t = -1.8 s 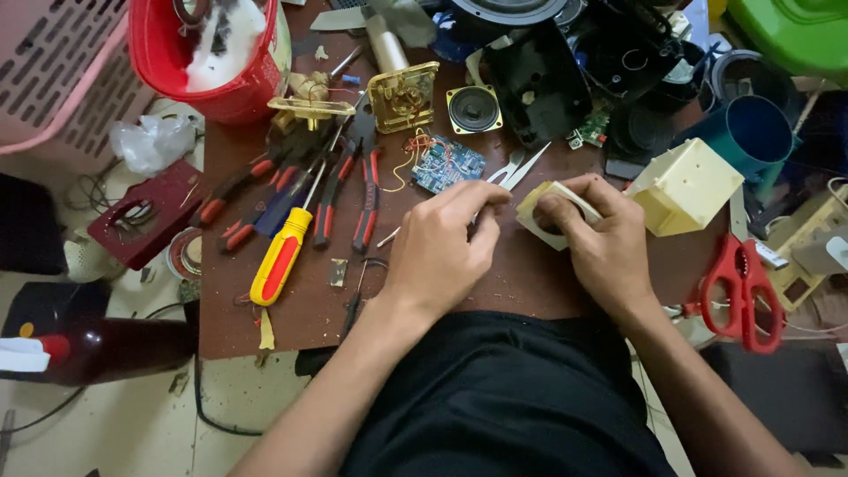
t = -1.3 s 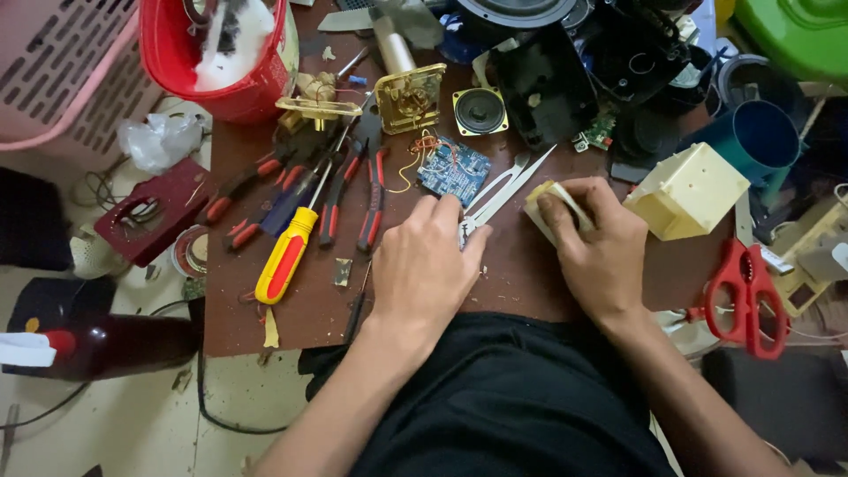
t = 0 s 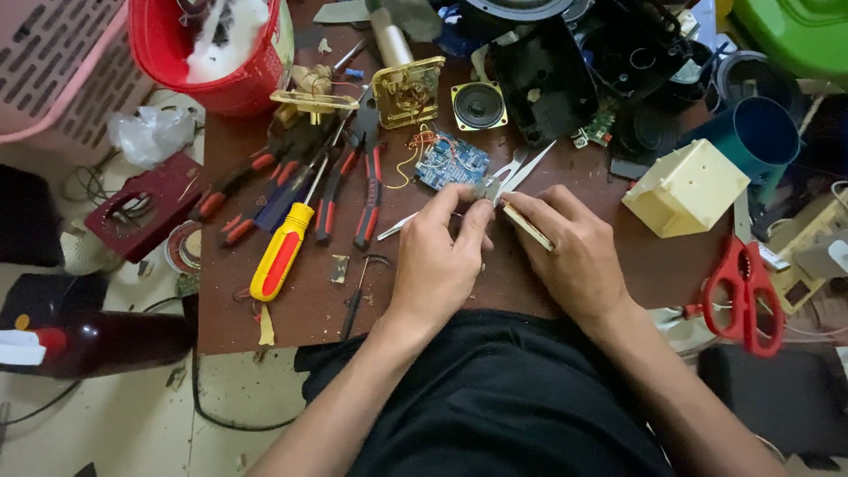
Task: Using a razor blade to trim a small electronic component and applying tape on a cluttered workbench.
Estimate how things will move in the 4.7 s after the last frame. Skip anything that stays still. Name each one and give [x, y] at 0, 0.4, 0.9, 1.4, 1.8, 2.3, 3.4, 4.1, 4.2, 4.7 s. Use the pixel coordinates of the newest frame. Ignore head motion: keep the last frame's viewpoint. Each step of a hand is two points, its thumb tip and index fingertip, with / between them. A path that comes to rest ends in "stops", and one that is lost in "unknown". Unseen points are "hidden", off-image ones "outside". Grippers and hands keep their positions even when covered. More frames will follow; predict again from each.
double-edge razor blade: [485, 193] [492, 196] [494, 200] [490, 197] [497, 201] [496, 201] [488, 205] [484, 208] stops
left hand: [486, 201]/[491, 207] [489, 203]/[494, 213] [491, 205]/[490, 216] [489, 205]/[493, 216] [491, 212]/[493, 219] [493, 212]/[491, 218] [487, 215]/[489, 223] [484, 216]/[489, 227] [487, 219]/[491, 227] [483, 216]/[487, 238]

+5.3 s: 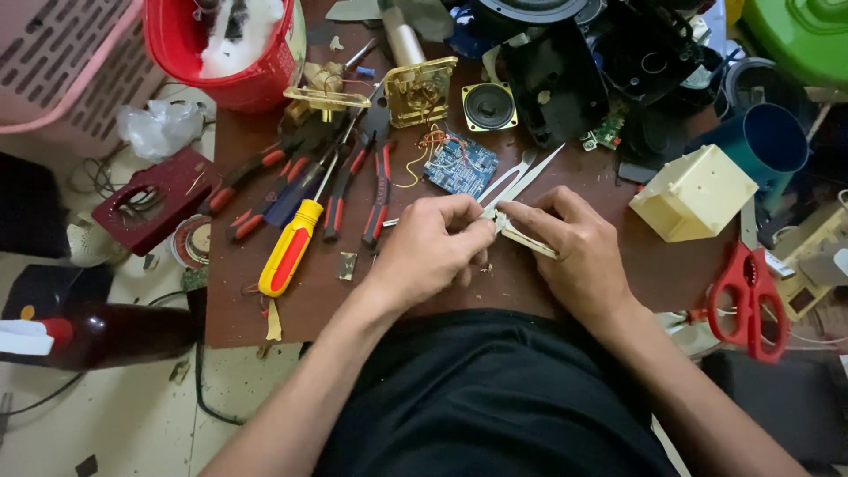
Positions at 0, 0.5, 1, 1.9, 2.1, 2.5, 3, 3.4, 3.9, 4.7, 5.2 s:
cream plastic frame with round hole: [527, 238] [565, 219] [562, 214] [548, 217] [544, 221] [542, 221] stops
double-edge razor blade: [494, 219] [506, 212] [513, 250] stops
slim metal tweezers: [391, 223] [391, 223] [391, 223] [465, 183] [477, 190] [476, 192] [478, 199] stops
left hand: [491, 228]/[491, 243] [510, 221]/[510, 229] [501, 227]/[500, 217] [487, 194]/[483, 196] [505, 189]/[494, 185] [503, 191]/[495, 191] [507, 193]/[496, 193] [505, 198]/[494, 196] [501, 196]/[492, 196] [502, 199]/[500, 197] [501, 197]/[499, 196]
right hand: [527, 224]/[505, 211] [554, 201]/[540, 183] [544, 198]/[535, 180] [536, 206]/[523, 187] [538, 209]/[521, 189] [537, 212]/[518, 188] [538, 215]/[519, 189] [537, 214]/[516, 190] [534, 218]/[516, 191] [538, 214]/[516, 189] [538, 212]/[516, 188]

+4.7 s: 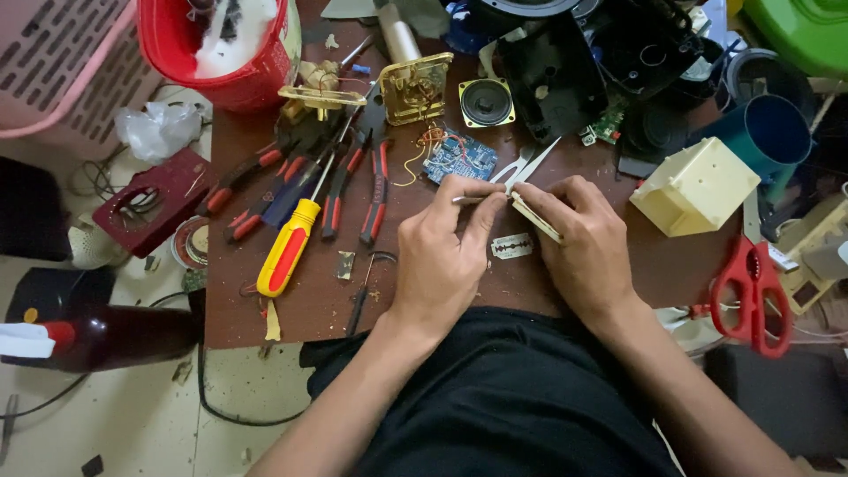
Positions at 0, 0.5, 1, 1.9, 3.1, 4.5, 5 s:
left hand: [500, 196]/[497, 193] [498, 193]/[497, 193] [502, 193]/[500, 190] [496, 209]/[495, 171] [508, 211]/[503, 211] [510, 206]/[518, 203] [498, 197]/[500, 200]
right hand: [538, 210]/[515, 185] [538, 208]/[515, 184] [539, 208]/[514, 182] [525, 205]/[533, 170] [524, 217]/[520, 204] [525, 212]/[522, 185] [492, 241]/[529, 169]

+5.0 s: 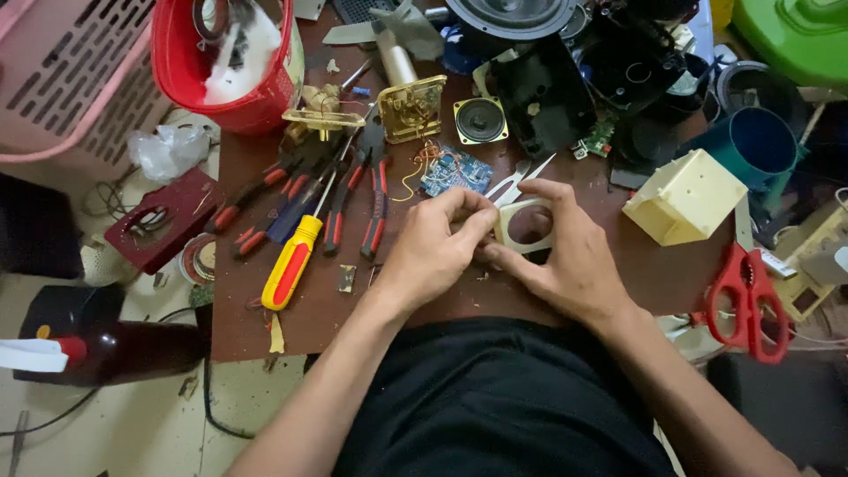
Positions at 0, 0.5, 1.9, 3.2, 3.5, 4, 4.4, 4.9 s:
left hand: [492, 211]/[494, 214] [494, 215]/[495, 222] [497, 214]/[499, 215] [499, 232]/[494, 241] [503, 233]/[494, 234] [496, 244]/[502, 232] [511, 243]/[506, 232] [506, 240]/[506, 228]
right hand: [488, 253]/[522, 183] [490, 245]/[527, 181] [503, 234]/[530, 179] [497, 260]/[519, 196] [502, 254]/[524, 192] [502, 257]/[532, 205] [500, 258]/[524, 206] [501, 254]/[521, 204]

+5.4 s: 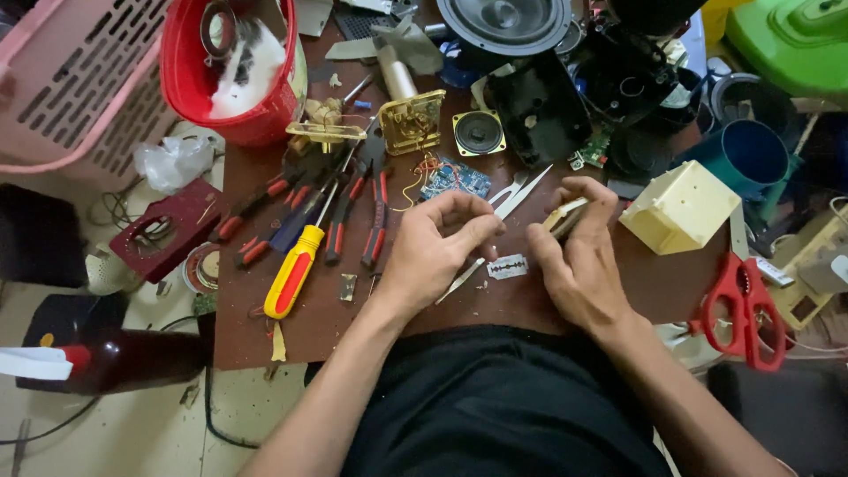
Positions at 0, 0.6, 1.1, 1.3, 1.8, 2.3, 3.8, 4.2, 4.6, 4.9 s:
cream plastic frame with round hole: [564, 216] [557, 223] [591, 203] [579, 206] [567, 214] [550, 213] [536, 234] [536, 239] stops
double-edge razor blade: [507, 266] [507, 266] [517, 263] [516, 270] [500, 255] [488, 195] [511, 207] [510, 215] [507, 228] [504, 225]
slim metal tweezers: [461, 278] hidden hidden hidden hidden hidden [400, 259] stops
left hand: [498, 221]/[496, 216] [496, 226]/[509, 221] [508, 276]/[503, 264] [504, 274]/[502, 258] [499, 267]/[496, 246] [488, 211]/[485, 186] [508, 212]/[515, 215] [508, 222]/[512, 231] [503, 231]/[510, 241] [500, 229]/[507, 235]
right hand: [537, 227]/[571, 184] [530, 231]/[563, 186] [569, 210]/[600, 158] [560, 217]/[583, 152] [553, 222]/[552, 170] [539, 218]/[544, 184] [510, 234]/[525, 196] [503, 250]/[527, 199] [499, 258]/[517, 215] [503, 253]/[520, 211]

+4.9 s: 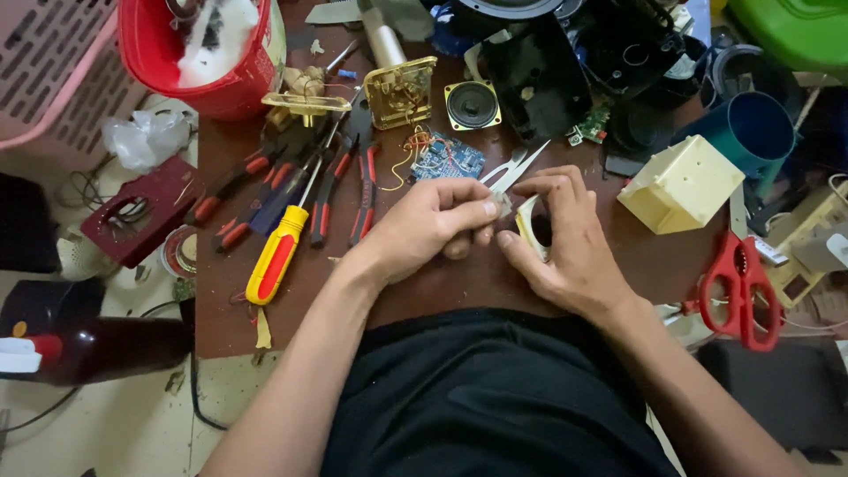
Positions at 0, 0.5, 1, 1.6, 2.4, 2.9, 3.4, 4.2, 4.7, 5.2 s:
cream plastic frame with round hole: [533, 227] [528, 226] [527, 228] [519, 234] [521, 229] [522, 224] [518, 227] [540, 207] [531, 212] [526, 219]
double-edge razor blade: [500, 205] [506, 218] [505, 207] [499, 217] [504, 211] [501, 205] [501, 207] [485, 186] [491, 193] [488, 198]
left hand: [496, 210]/[502, 216] [504, 224]/[510, 232] [501, 212]/[510, 218] [500, 222]/[497, 234] [504, 215]/[500, 223] [504, 208]/[496, 223] [502, 213]/[496, 230] [487, 194]/[496, 195] stops
right hand: [498, 236]/[516, 190] [508, 237]/[513, 192] [507, 242]/[512, 197] [504, 253]/[502, 205] [505, 243]/[506, 200] [505, 231]/[513, 198] [500, 233]/[510, 203] [507, 218]/[542, 166] [508, 215]/[535, 184] [505, 230]/[522, 185]

